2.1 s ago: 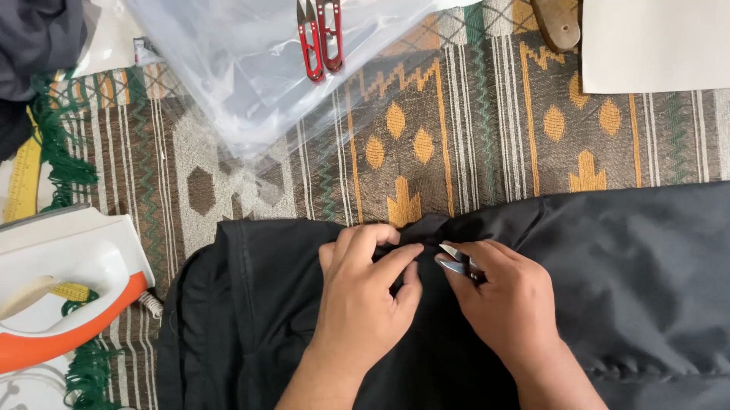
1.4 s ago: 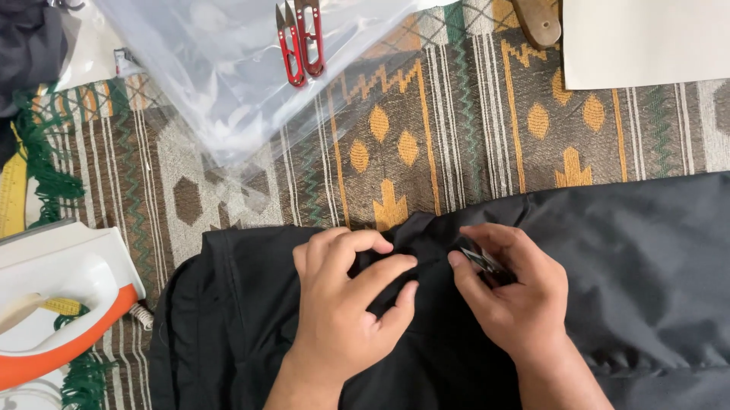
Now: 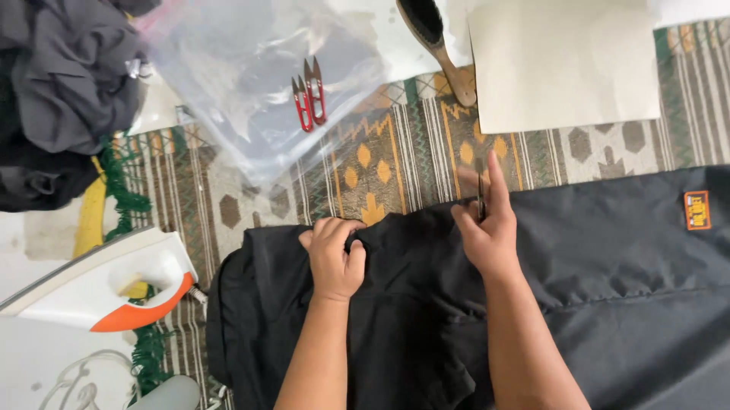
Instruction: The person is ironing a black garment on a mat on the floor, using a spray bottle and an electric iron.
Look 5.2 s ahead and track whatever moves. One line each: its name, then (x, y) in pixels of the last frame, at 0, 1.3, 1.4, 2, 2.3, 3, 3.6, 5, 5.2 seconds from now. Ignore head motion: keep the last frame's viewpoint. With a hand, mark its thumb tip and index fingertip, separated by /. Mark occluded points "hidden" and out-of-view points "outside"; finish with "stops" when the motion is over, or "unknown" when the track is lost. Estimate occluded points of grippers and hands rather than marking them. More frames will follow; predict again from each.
black and silver thread snips: (480, 196) (406, 121) stops
black garment with orange label: (456, 307) (475, 317) (469, 321) (453, 323) (453, 323) (453, 323) (453, 323) (453, 323) (418, 314)
left hand: (358, 240)/(365, 232) (278, 247)/(267, 232) (266, 243)/(255, 226) (364, 262)/(349, 221) (380, 264)/(324, 209) (381, 263)/(324, 206) (365, 287)/(350, 243) outside outside
right hand: (461, 207)/(494, 155) (417, 222)/(425, 197) (425, 213)/(435, 188) (390, 238)/(387, 219) (395, 189)/(410, 145) (407, 181)/(444, 143) (444, 275)/(452, 234) (339, 357)/(327, 319) outside/(207, 362)

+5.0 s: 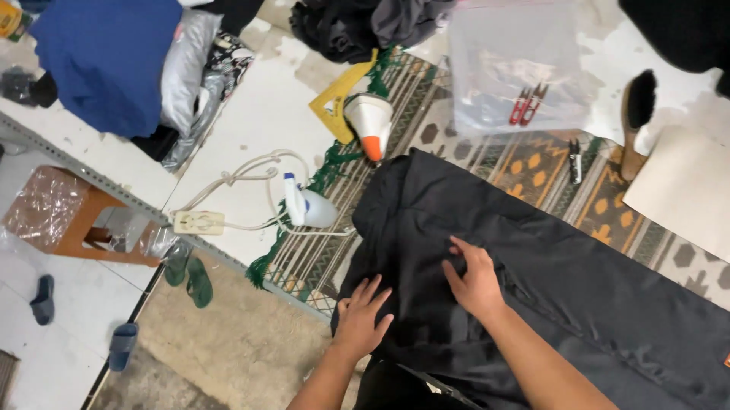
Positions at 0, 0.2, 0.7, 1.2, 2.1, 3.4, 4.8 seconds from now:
black garment with orange label: (525, 302) (509, 278) (528, 310) stops
white spray bottle with blue nozzle: (308, 206) (308, 206) (338, 214) outside outside (320, 227) (323, 184)
white and orange iron: (370, 125) (370, 125) (370, 125) (370, 125) (370, 125) (370, 125) (538, 274)
white knotted iron cord: (257, 188) (257, 188) (257, 188) (257, 188) (257, 188) (257, 188) (339, 238)
left hand: (391, 315)/(391, 291) (361, 291)/(361, 280) (369, 306)/(361, 280) (463, 338)/(472, 312) (486, 354)/(471, 312) (343, 236)/(310, 208) (351, 264)/(345, 239)
right hand: (446, 264)/(452, 238) (368, 238)/(375, 206) (329, 221)/(330, 193) outside outside (347, 268)/(370, 210) (562, 312)/(563, 304)

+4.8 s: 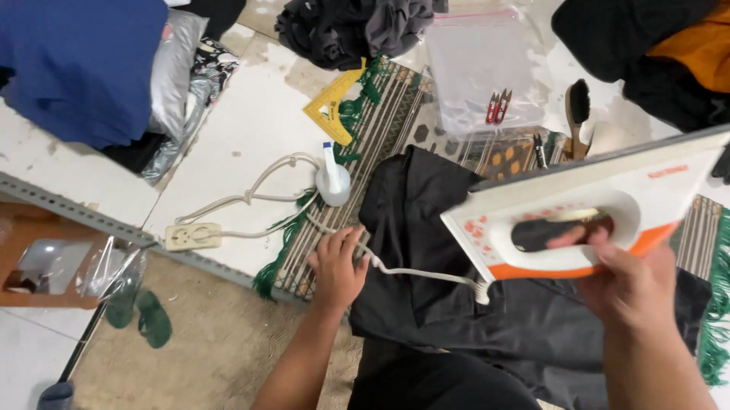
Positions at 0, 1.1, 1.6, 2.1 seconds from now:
white and orange iron: (582, 216) (621, 208) hidden hidden
cream power strip: (193, 236) (193, 236) (209, 218) (226, 199)
white knotted iron cord: (342, 236) (290, 220) (321, 208) (395, 225)
left hand: (368, 255)/(362, 230) (274, 182)/(258, 189) (157, 93)/(160, 107) (227, 128)/(227, 143)
right hand: (598, 247)/(594, 242) (695, 220)/(655, 209) unknown

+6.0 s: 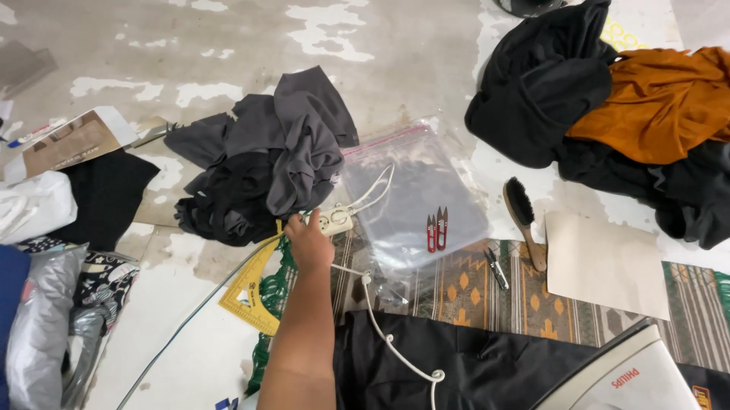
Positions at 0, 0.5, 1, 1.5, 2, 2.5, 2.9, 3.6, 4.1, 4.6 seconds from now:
white and orange iron: hidden hidden outside outside outside outside outside (628, 408) outside outside
cream power strip: (332, 221) (340, 235) stops
white knotted iron cord: (382, 333) (382, 309) (469, 251) (503, 333) (503, 333) (461, 366) outside stops
left hand: (323, 235)/(315, 210) (384, 303)/(378, 301) (452, 252)/(443, 240) outside outside (505, 405)/(487, 368) (453, 400)/(465, 368) outside/(455, 363) outside/(540, 366) outside/(534, 364)

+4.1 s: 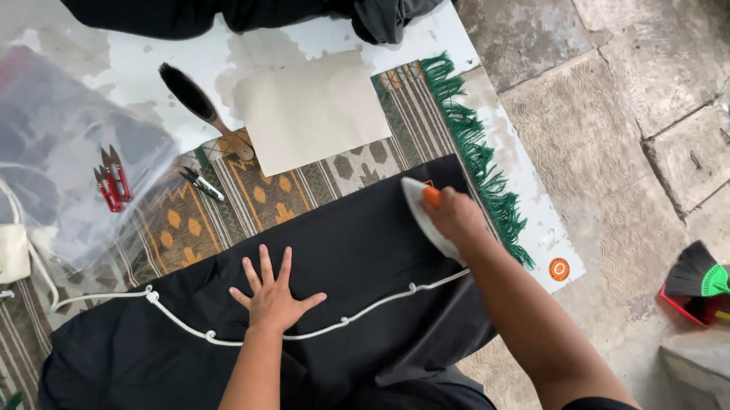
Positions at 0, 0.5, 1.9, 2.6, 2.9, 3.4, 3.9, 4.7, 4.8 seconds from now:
white and orange iron: (433, 216) (449, 199) (452, 237) (409, 250) (389, 234) (317, 268) (429, 210) (258, 244) (249, 253)
left hand: (321, 297)/(288, 252) (327, 306)/(286, 252) (326, 299)/(282, 250) (304, 359)/(255, 316) (284, 409)/(228, 362) (219, 327)/(175, 305) (224, 291)/(191, 273) (153, 339)/(144, 324) (134, 362)/(123, 352)
right hand: (419, 207)/(444, 206) (439, 185)/(463, 196) (433, 233)/(453, 230) (393, 275)/(400, 249) (366, 239)/(387, 222) (302, 262)/(326, 252) (415, 185)/(445, 187) (234, 253)/(264, 227) (223, 270)/(249, 242)

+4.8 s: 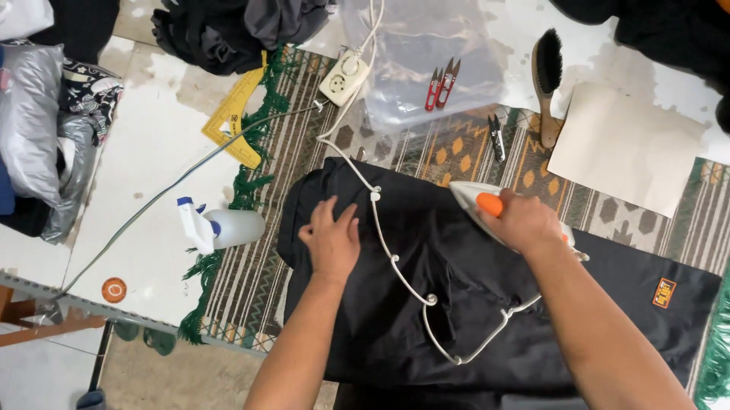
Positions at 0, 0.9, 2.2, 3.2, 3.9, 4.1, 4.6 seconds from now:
white and orange iron: (502, 214) (505, 271) hidden (541, 259) (487, 288) (485, 293) (523, 250)
white knotted iron cord: (395, 260) (395, 260) (395, 260) (395, 260) (395, 260) (586, 140) (597, 174)
left hand: (357, 220)/(356, 207) (340, 242)/(329, 213) (400, 370)/(390, 327) (425, 351)/(426, 344) (530, 329)/(509, 324) (529, 328)/(506, 324) (565, 275)/(538, 279)
right hand: (475, 211)/(501, 205) (487, 275)/(511, 265) unknown

